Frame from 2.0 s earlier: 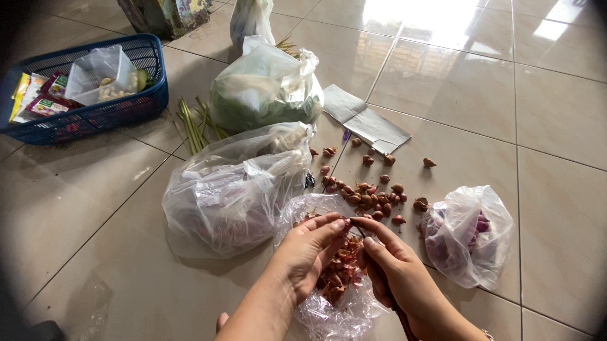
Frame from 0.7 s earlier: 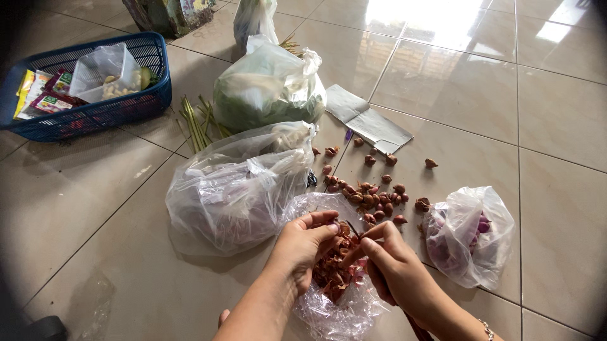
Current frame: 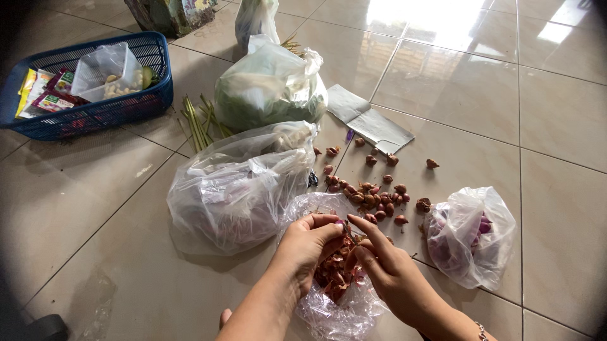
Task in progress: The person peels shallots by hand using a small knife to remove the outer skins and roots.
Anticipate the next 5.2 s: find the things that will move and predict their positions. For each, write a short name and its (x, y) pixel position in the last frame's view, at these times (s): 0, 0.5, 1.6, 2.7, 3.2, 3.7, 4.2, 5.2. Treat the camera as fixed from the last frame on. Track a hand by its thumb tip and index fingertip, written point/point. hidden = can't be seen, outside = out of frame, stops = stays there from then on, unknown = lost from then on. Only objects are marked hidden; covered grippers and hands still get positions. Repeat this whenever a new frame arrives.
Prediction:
small dark-handled knife: (353, 239) (353, 238) (419, 274) (392, 230) (389, 257) (379, 253) (355, 233) (368, 252)
small purple shallot: (340, 224) (343, 226) (372, 221) hidden hidden hidden hidden hidden
small purple shallot: (401, 221) (401, 221) hidden hidden (351, 233) (341, 226) (334, 223) (337, 221)
left hand: (339, 225)/(339, 220) (342, 229)/(342, 224) (347, 224)/(342, 218) (315, 215)/(320, 218) (344, 232)/(349, 224) (336, 221)/(336, 215) (328, 214)/(329, 216) (330, 219)/(335, 215)
right hand: (357, 250)/(349, 213) (356, 247)/(349, 220) (379, 234)/(369, 224) (397, 239)/(393, 227) (365, 237)/(354, 235) (361, 234)/(358, 220) (362, 237)/(349, 215) (362, 232)/(344, 218)

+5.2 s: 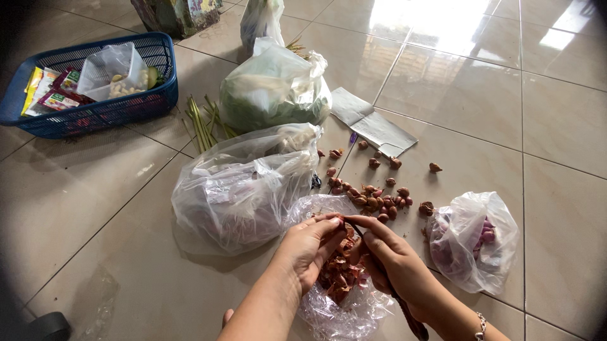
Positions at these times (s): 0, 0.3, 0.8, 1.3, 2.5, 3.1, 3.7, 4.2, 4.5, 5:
small dark-handled knife: (372, 254) (386, 258) (362, 239) (360, 242) (377, 259) (380, 259) (354, 240) (353, 238) (373, 262) (381, 260)
right hand: (366, 234)/(348, 220) (376, 226)/(361, 212) (364, 235)/(350, 217) (362, 238)/(348, 223) (372, 230)/(358, 225) (373, 227)/(360, 221) (360, 246)/(353, 220) (359, 247)/(344, 222) (365, 240)/(348, 222) (372, 231)/(356, 215)

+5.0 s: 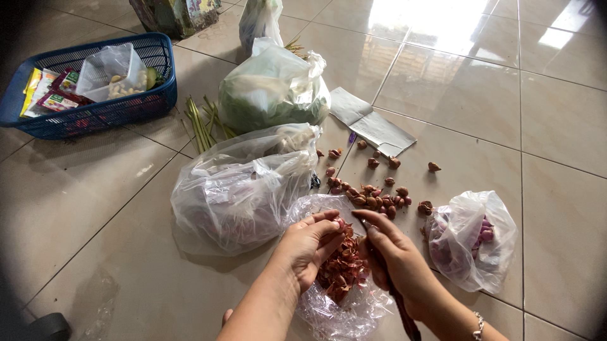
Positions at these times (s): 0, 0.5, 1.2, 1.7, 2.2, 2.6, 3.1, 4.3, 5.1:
small dark-handled knife: (380, 260) (357, 238) (381, 258) (353, 235) (350, 238) (350, 237) (351, 236) (351, 237) (371, 257)
left hand: (336, 224)/(336, 214) (337, 224)/(337, 214) (333, 221)/(339, 217) (333, 221)/(332, 219) (329, 222)/(319, 211) (331, 221)/(334, 215) (330, 221)/(335, 217) (331, 219)/(334, 217) (331, 220)/(331, 212)
right hand: (371, 230)/(355, 214) (359, 242)/(346, 221) (374, 227)/(358, 214) (359, 239)/(346, 218) (358, 249)/(351, 220) (359, 249)/(349, 214) (357, 245)/(342, 217) (356, 245)/(342, 216) (366, 237)/(349, 214)

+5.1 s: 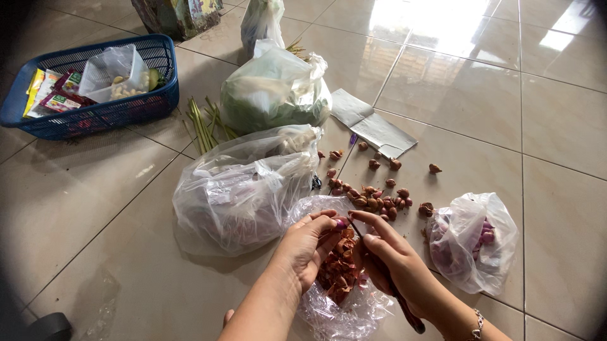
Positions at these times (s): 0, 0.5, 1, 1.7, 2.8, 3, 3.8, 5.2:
small dark-handled knife: (373, 258) (374, 259) (383, 261) (362, 237) (350, 240) (350, 239) (351, 238) (372, 263)
right hand: (368, 237)/(351, 215) (366, 235)/(347, 225) (378, 230)/(362, 219) (370, 237)/(357, 219) (357, 251)/(349, 221) (356, 251)/(344, 223) (358, 246)/(345, 224) (367, 238)/(348, 222)

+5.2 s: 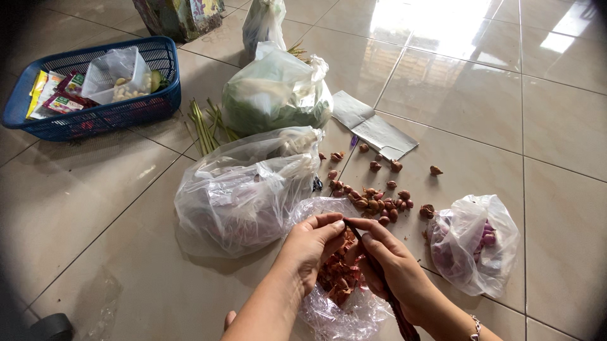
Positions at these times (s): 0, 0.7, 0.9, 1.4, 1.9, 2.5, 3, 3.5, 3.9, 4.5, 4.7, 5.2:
small dark-handled knife: (373, 262) (353, 237) (351, 236) (351, 237) (361, 234) (354, 235) (354, 235) (358, 237) (377, 255) (354, 236) stops
right hand: (367, 238)/(349, 222) (361, 246)/(352, 221) (357, 246)/(348, 221) (357, 248)/(344, 220) (366, 240)/(353, 218) (362, 245)/(347, 212) (361, 246)/(347, 215) (360, 240)/(345, 220) (372, 232)/(357, 215) (360, 248)/(349, 217) stops

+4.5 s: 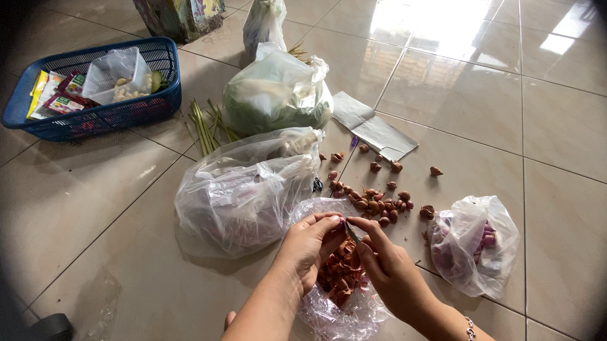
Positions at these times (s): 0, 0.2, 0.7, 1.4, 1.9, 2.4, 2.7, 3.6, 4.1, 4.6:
small dark-handled knife: (354, 236) (357, 236) (355, 236) (360, 236) (356, 236) (370, 244) (361, 236) (372, 247) (358, 236) (357, 236)
right hand: (360, 248)/(348, 217) (360, 245)/(347, 220) (360, 246)/(347, 217) (366, 239)/(352, 219) (363, 248)/(349, 219) (369, 235)/(353, 219) (367, 242)/(353, 218) (372, 232)/(355, 220) (365, 246)/(353, 219) (361, 248)/(350, 218)

